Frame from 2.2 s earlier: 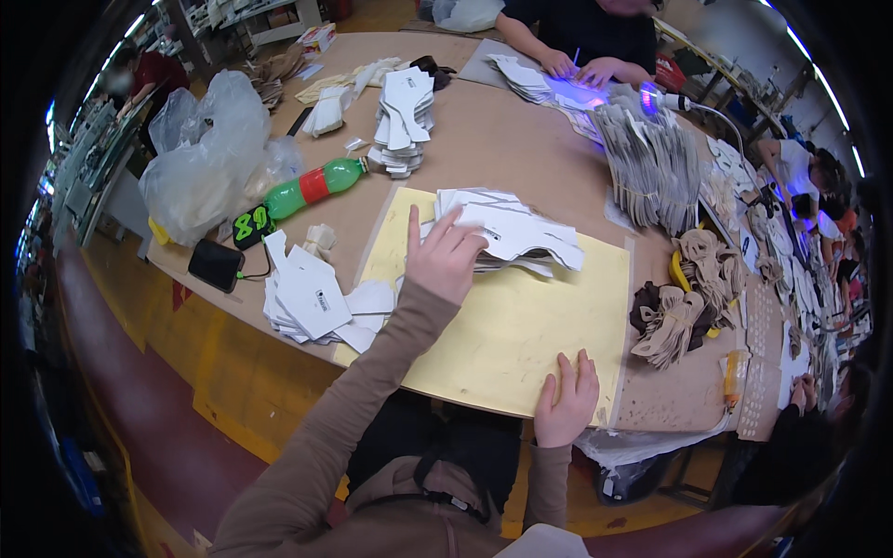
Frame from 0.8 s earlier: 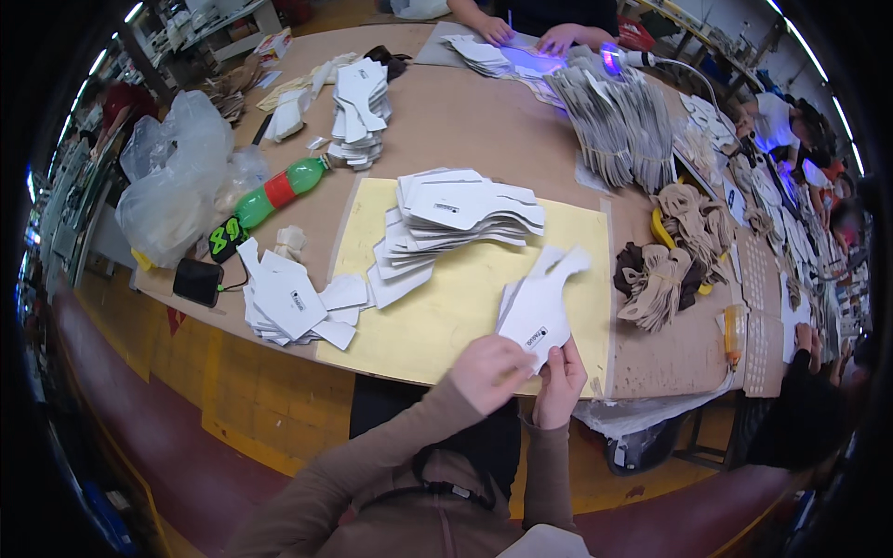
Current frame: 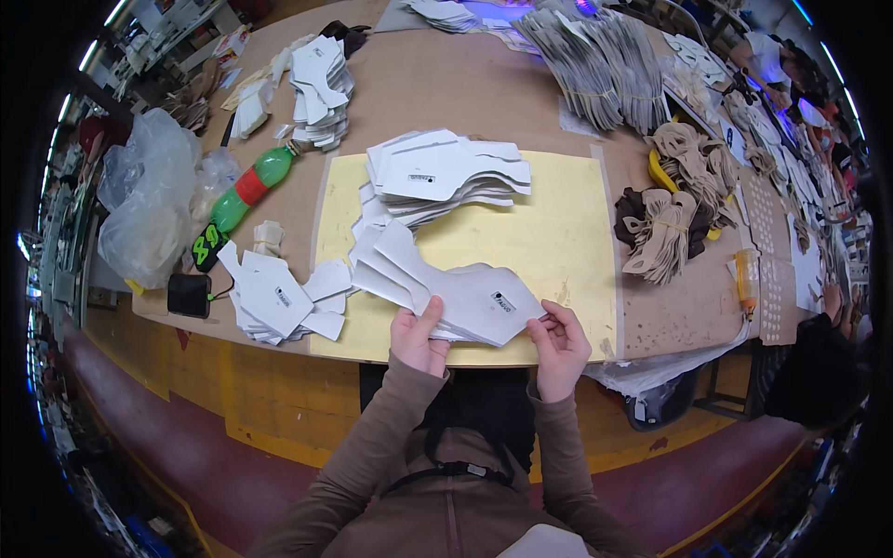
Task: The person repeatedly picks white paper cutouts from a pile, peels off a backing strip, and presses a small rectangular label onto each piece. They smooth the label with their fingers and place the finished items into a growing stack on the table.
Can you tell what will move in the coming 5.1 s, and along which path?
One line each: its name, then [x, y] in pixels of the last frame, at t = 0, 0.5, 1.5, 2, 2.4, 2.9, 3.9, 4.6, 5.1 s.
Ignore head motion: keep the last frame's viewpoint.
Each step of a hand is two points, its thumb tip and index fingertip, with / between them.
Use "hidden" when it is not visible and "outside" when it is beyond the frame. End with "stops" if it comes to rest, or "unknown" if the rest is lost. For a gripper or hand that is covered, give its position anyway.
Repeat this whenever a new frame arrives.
white cutout with label slot: [483, 301] [520, 288] [492, 298] [501, 295] stops
white cutout with logo label: hidden [398, 213] [388, 300] [412, 315] [421, 309] [420, 310] [420, 311] [433, 314] [469, 337]
left hand: [432, 297]/[437, 281] [346, 235]/[358, 211] [319, 312]/[341, 283] [347, 319]/[372, 293] [354, 308]/[383, 284] unknown
right hand: [527, 323]/[537, 304] [577, 309]/[577, 301] [505, 343]/[504, 324] [506, 342]/[505, 327] [513, 346]/[512, 337] unknown

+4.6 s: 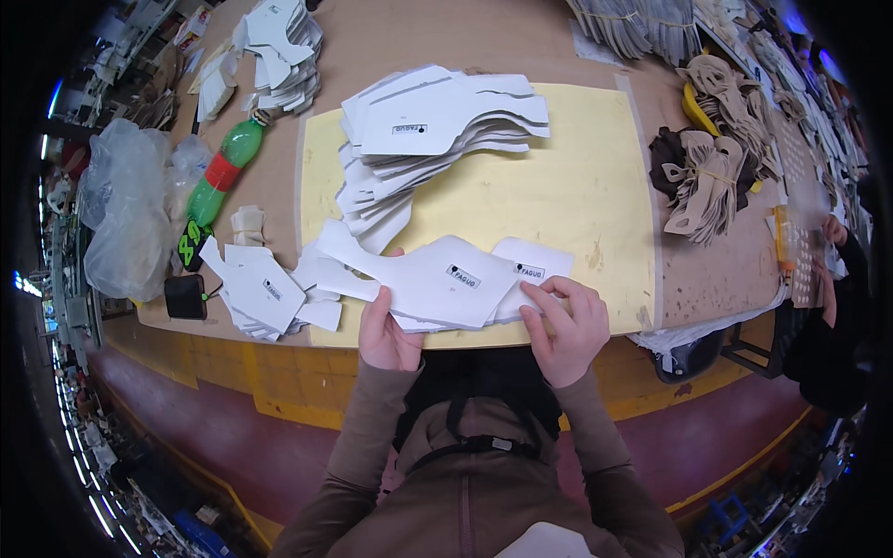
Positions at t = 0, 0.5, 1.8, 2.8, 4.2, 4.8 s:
white cutout with label slot: [527, 268] [527, 268] [527, 268] [527, 268] [568, 294] [541, 322]
white cutout with logo label: [444, 285] [487, 310] [624, 234] [624, 234] hidden hidden
white cutout with logo label: hidden [472, 361] [486, 329] [568, 308] [442, 193] [442, 193]
left hand: [381, 285]/[398, 252] [425, 327]/[425, 286] [411, 325]/[436, 293] [477, 323]/[466, 272] [503, 315]/[508, 290] [529, 354]/[534, 338]
right hand: [524, 307]/[530, 288] [544, 318]/[550, 332] [642, 293]/[669, 261] [622, 308]/[618, 284] [609, 297]/[631, 277] [562, 353]/[568, 340]

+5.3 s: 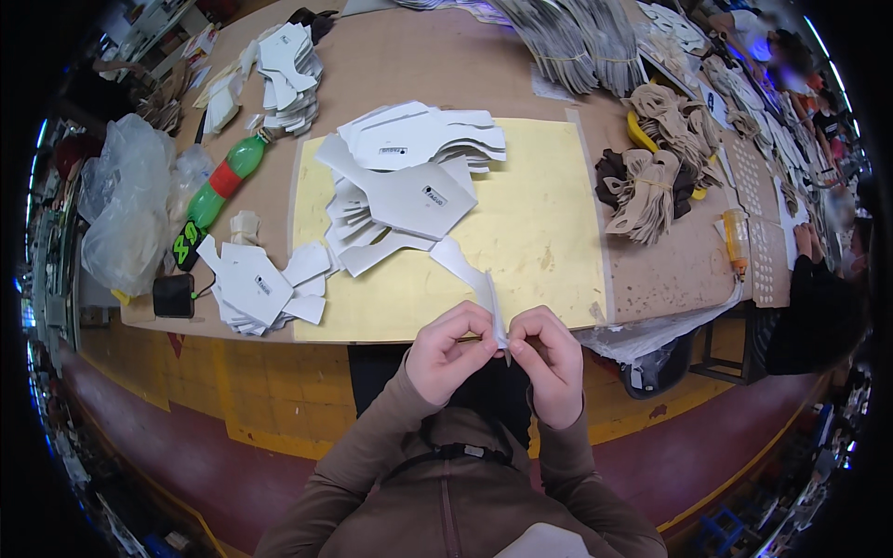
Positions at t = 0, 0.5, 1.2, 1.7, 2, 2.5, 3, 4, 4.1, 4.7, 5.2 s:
white cutout with label slot: [488, 300] [484, 343] [468, 352] [477, 348] [449, 313] [439, 290] stops
thin translucent backing with logo label: hidden hidden [503, 318] [516, 303] [493, 311] [474, 306] [463, 314] [457, 320] [457, 319] [442, 330] [458, 327]
left hand: [490, 343]/[492, 346] [455, 383]/[447, 386] [435, 385]/[425, 388] [428, 391]/[417, 397] [413, 334]/[403, 326] [460, 338]/[456, 320] [450, 346]/[449, 331] [446, 337]/[440, 320] [449, 336]/[442, 318] [418, 316]/[416, 314] [419, 303]/[416, 305]
right hand: [516, 340]/[517, 340] [544, 328]/[541, 307] [521, 287]/[500, 292] [543, 269]/[521, 272] [520, 297]/[499, 291] [479, 339]/[470, 317] [466, 348]/[463, 331] [475, 339]/[463, 323] [471, 338]/[460, 322] [463, 335]/[451, 326] [494, 335]/[481, 325]

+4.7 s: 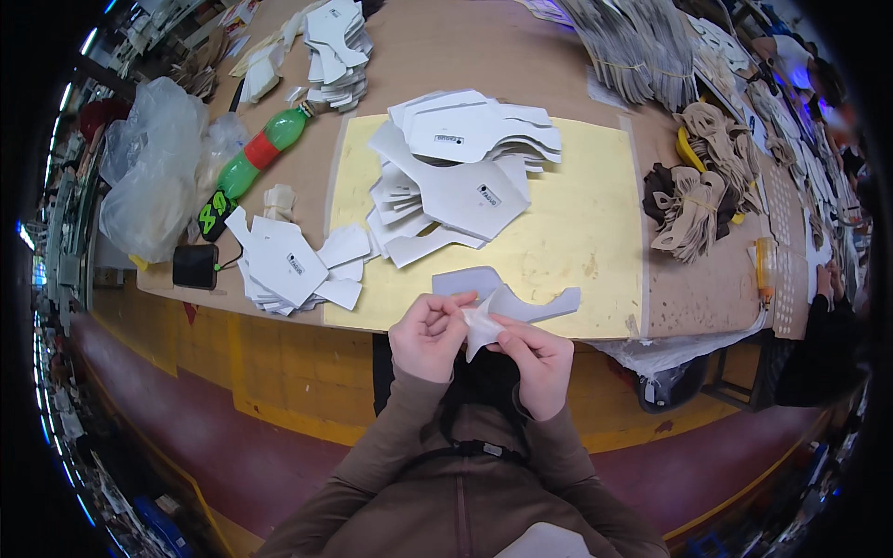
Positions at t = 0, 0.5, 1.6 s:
left hand: [457, 311]/[454, 308] [456, 297]/[453, 298] [475, 302]/[456, 272]
right hand: [501, 335]/[490, 324] [529, 337]/[516, 325] [516, 333]/[528, 315]

